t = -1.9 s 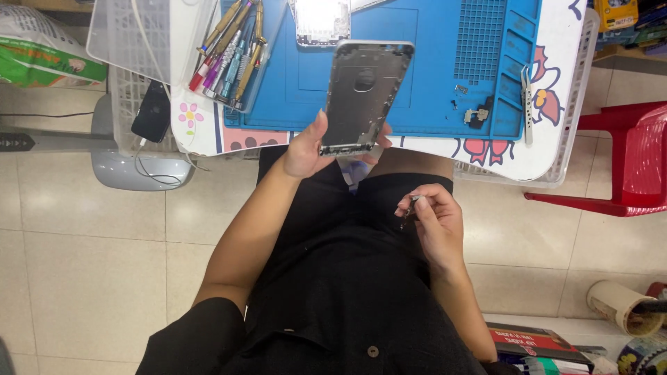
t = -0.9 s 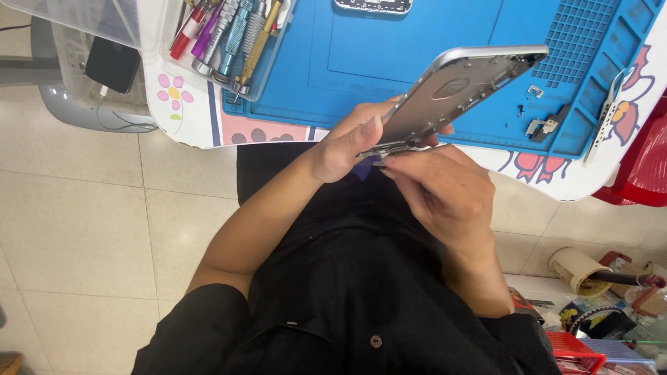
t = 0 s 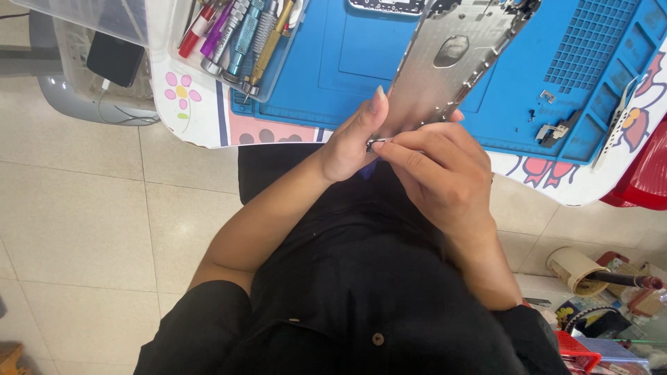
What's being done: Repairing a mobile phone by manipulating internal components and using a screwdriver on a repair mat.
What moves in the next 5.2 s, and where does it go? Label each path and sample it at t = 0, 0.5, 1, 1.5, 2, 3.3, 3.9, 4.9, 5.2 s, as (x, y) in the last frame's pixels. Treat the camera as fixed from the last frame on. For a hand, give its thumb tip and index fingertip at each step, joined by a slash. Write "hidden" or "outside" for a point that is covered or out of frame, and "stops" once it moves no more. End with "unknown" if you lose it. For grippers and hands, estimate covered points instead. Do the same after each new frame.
silver phone back housing: (443, 68) (437, 67) (438, 66) (434, 67) (431, 69) (460, 98) (466, 75) (474, 60) (482, 58)
black charging port flex cable: (381, 142) (407, 142) (412, 141) (405, 147) (419, 145) (465, 160) (468, 136) (462, 128) (463, 127)
left hand: (374, 94)/(438, 103) (369, 85)/(432, 82) (369, 84)/(436, 84) (369, 83)/(436, 92) (371, 81)/(447, 91) (465, 148)/(463, 92) (435, 161)/(456, 129) (431, 141)/(427, 124) (418, 139)/(424, 112)
right hand: (386, 150)/(380, 142) (380, 159)/(377, 143) (380, 154)/(379, 143) (402, 165)/(415, 144) (408, 158)/(429, 151) (453, 166)/(455, 166) (454, 149)/(458, 137) (426, 159)/(435, 146) (415, 173)/(429, 158)

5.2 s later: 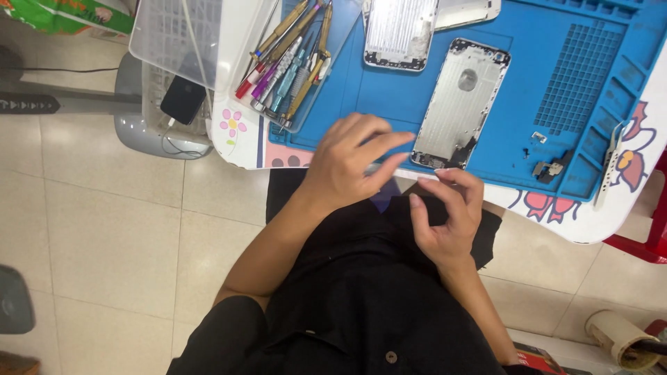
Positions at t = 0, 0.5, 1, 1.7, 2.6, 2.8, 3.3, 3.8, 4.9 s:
gold precision screwdriver: (303, 90) (303, 90) (354, 104) (519, 219) (533, 204) (543, 204) (551, 220) (536, 212) (504, 165)
left hand: (410, 164)/(414, 142) (313, 109)/(298, 92) (334, 121)/(332, 101) (432, 156)/(439, 136) (430, 135)/(437, 120) (428, 135)/(435, 120) (429, 135)/(436, 121) (429, 137)/(438, 121) (429, 149)/(435, 126)
right hand: (413, 196)/(423, 182) (404, 200)/(412, 187) (398, 215)/(403, 196) (507, 215)/(495, 194) (520, 193)/(516, 183) (529, 193)/(534, 176) (541, 207)/(537, 197) (526, 196)/(531, 197) (479, 158)/(483, 157)

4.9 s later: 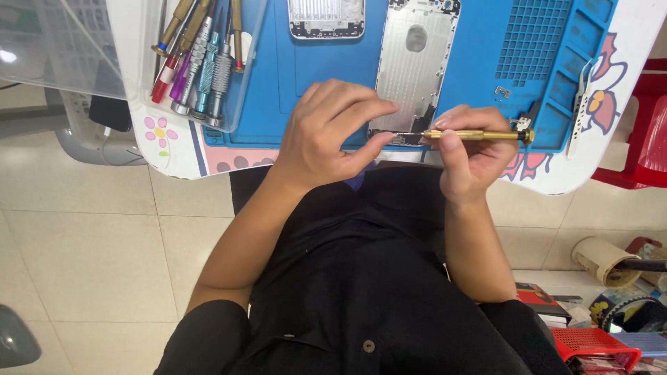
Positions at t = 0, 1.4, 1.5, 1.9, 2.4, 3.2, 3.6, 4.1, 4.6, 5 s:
gold precision screwdriver: (474, 135) (458, 129) (460, 128) (449, 142) (438, 133) (423, 136) (414, 140) (395, 135) (410, 139) (408, 141)
left hand: (388, 132)/(389, 106) (395, 142)/(389, 116) (394, 142)/(387, 121) (362, 119)/(379, 105) (366, 114)/(378, 100) (371, 113)/(380, 100) (373, 115)/(384, 102) (374, 142)/(390, 105) (372, 146)/(395, 103) (376, 145)/(399, 103)
right hand: (446, 131)/(451, 129) (427, 123)/(432, 120) (432, 123)/(435, 119) (415, 130)/(413, 136) (403, 120)/(405, 128) (386, 128)/(395, 127) (385, 146)/(431, 93) (391, 150)/(410, 144) (395, 150)/(410, 122) (391, 152)/(428, 147)

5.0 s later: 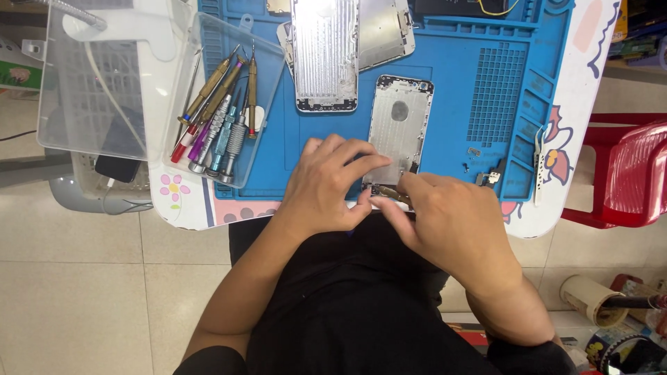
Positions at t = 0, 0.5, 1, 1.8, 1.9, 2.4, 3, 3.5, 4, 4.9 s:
gold precision screwdriver: (394, 194) (397, 196) (390, 194) (388, 198) (388, 197) (398, 211) (431, 216) (431, 223) (490, 217) (489, 203)
left hand: (367, 196)/(385, 163) (367, 195)/(384, 165) (366, 194)/(382, 166) (366, 196)/(382, 166) (366, 195)/(381, 167) (366, 193)/(383, 167) (365, 188)/(381, 170) (368, 177)/(381, 171) stops
right hand: (380, 203)/(410, 199) (386, 199)/(394, 182) (387, 202)/(393, 195) (381, 203)/(394, 200) (380, 200)/(396, 199) (385, 208)/(386, 200) (420, 212)/(422, 202) (419, 217)/(422, 208) (494, 225)/(481, 207) (490, 203)/(480, 193)

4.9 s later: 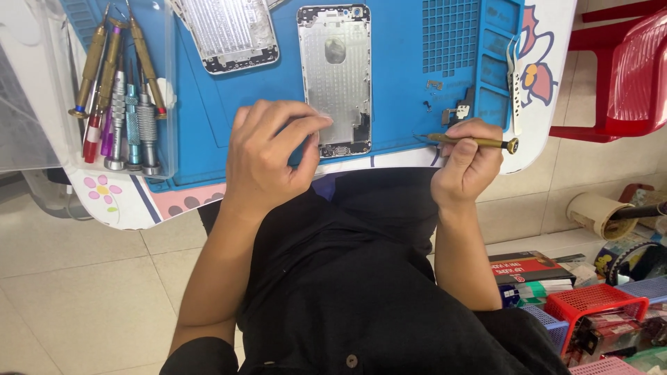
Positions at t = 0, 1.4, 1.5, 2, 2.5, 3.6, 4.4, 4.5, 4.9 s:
gold precision screwdriver: (469, 142) (409, 118) (404, 127) (390, 120) (385, 122) (386, 123) (386, 125) (386, 126) (396, 126)
left hand: (311, 133)/(323, 124) (341, 164)/(326, 139) (340, 159)/(323, 137) (333, 156)/(318, 149) (330, 151)/(318, 149) (329, 146)/(319, 147) (330, 146)/(320, 147) (326, 147)/(319, 147) (307, 149)/(313, 135)
right hand: (469, 141)/(458, 131) (416, 116)/(395, 114) (409, 129)/(392, 121) (393, 124)/(381, 114) (383, 125)/(373, 118) (384, 127)/(375, 118) (385, 127)/(375, 119) (385, 127)/(375, 119) (399, 128)/(387, 119)

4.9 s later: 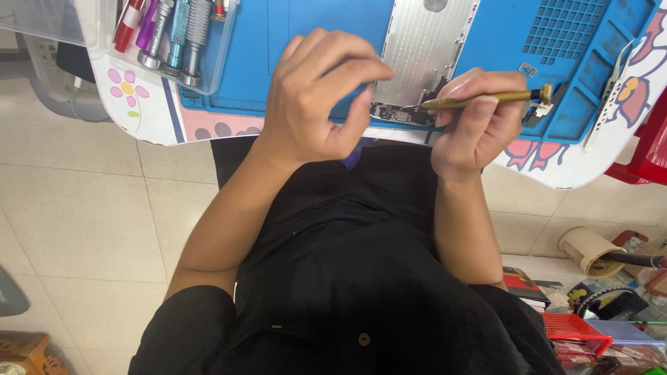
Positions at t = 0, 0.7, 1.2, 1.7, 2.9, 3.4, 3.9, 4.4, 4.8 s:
gold precision screwdriver: (479, 100) (440, 105) (436, 105) (469, 95) (475, 100) (471, 98) (471, 104) (443, 103) (439, 103)
left hand: (367, 101)/(384, 84) (353, 82)/(384, 72) (360, 83)/(383, 74) (388, 114)/(386, 84) (397, 101)/(394, 91) (398, 103)/(394, 90) (366, 118)/(393, 81) (368, 80)/(386, 62) (365, 82)/(386, 67)
right hand: (486, 102)/(467, 90) (429, 103)/(420, 94) (423, 104)/(418, 98) (474, 101)/(457, 84) (485, 106)/(466, 89) (482, 101)/(460, 86) (475, 109)/(458, 93) (431, 110)/(423, 94) (427, 105)/(422, 95)

